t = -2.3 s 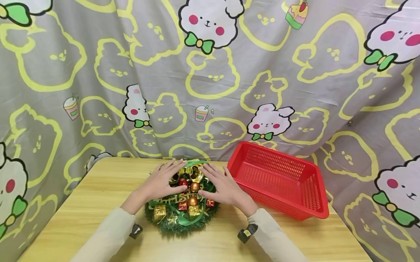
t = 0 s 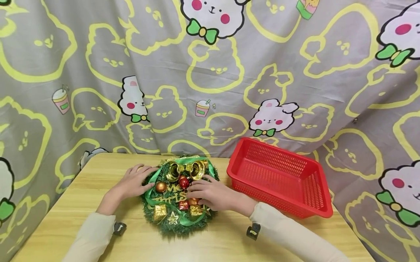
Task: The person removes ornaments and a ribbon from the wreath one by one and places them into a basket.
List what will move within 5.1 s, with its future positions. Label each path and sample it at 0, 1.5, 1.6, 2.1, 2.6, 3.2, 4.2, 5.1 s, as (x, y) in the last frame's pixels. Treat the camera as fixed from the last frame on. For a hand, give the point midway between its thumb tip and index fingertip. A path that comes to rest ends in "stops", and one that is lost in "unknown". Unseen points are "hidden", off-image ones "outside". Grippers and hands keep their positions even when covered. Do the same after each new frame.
copper-gold ball ornament: (193, 202) (194, 201) (194, 201) (193, 201) (194, 197) (197, 190) (217, 159) (252, 148)
right hand: (192, 202) (193, 204) (193, 204) (192, 203) (193, 199) (196, 190) (217, 160) (252, 148)

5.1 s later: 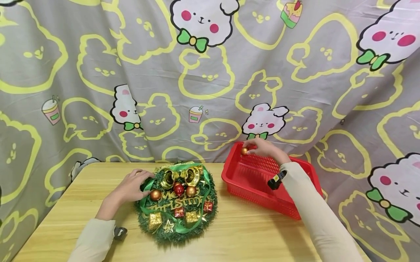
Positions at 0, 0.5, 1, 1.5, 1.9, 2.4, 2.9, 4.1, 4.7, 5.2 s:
copper-gold ball ornament: (245, 151) (247, 157) (244, 162) (243, 165) (242, 167) (243, 171) stops
right hand: (245, 151) (248, 159) (245, 162) (245, 165) (244, 168) (244, 166) (245, 163) (218, 160) (195, 186) (188, 193)

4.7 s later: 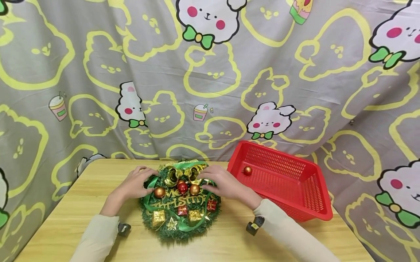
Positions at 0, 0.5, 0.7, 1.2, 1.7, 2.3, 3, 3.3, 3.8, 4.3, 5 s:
right hand: (198, 185) (192, 192) (192, 192) (193, 192) (193, 193) (194, 193) (193, 193) (193, 193) (193, 193) (190, 194) (192, 190)

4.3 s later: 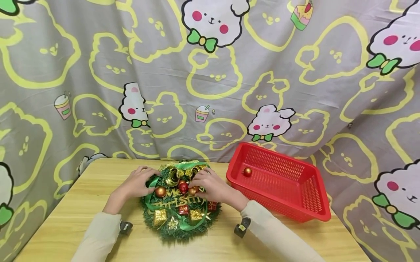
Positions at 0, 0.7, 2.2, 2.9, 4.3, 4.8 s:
copper-gold ball ornament: (193, 190) (196, 187) (239, 152) (259, 152) (258, 166) (256, 168)
right hand: (192, 193) (193, 190) (236, 153) (258, 153) (259, 166) (257, 168)

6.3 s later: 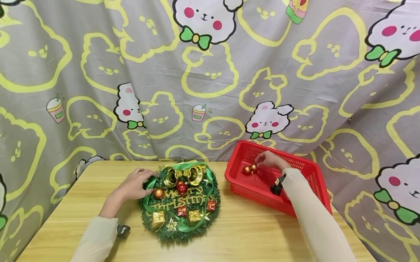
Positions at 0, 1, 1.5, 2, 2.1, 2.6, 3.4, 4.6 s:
right hand: (258, 166) (245, 149) (213, 161) (188, 178) (185, 181) (179, 187) (178, 190) (179, 193)

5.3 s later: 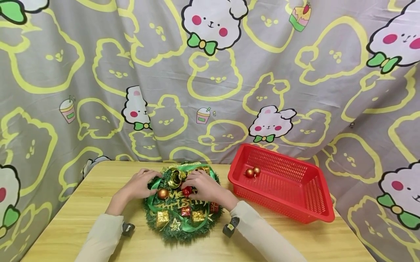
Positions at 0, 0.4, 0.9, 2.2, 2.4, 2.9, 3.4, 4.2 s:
shiny red ball ornament: (187, 191) (190, 190) (196, 188) (227, 167) (233, 161) (245, 152) (259, 148) (267, 152)
right hand: (184, 194) (187, 193) (194, 192) (226, 169) (232, 164) (245, 155) (258, 150) (267, 153)

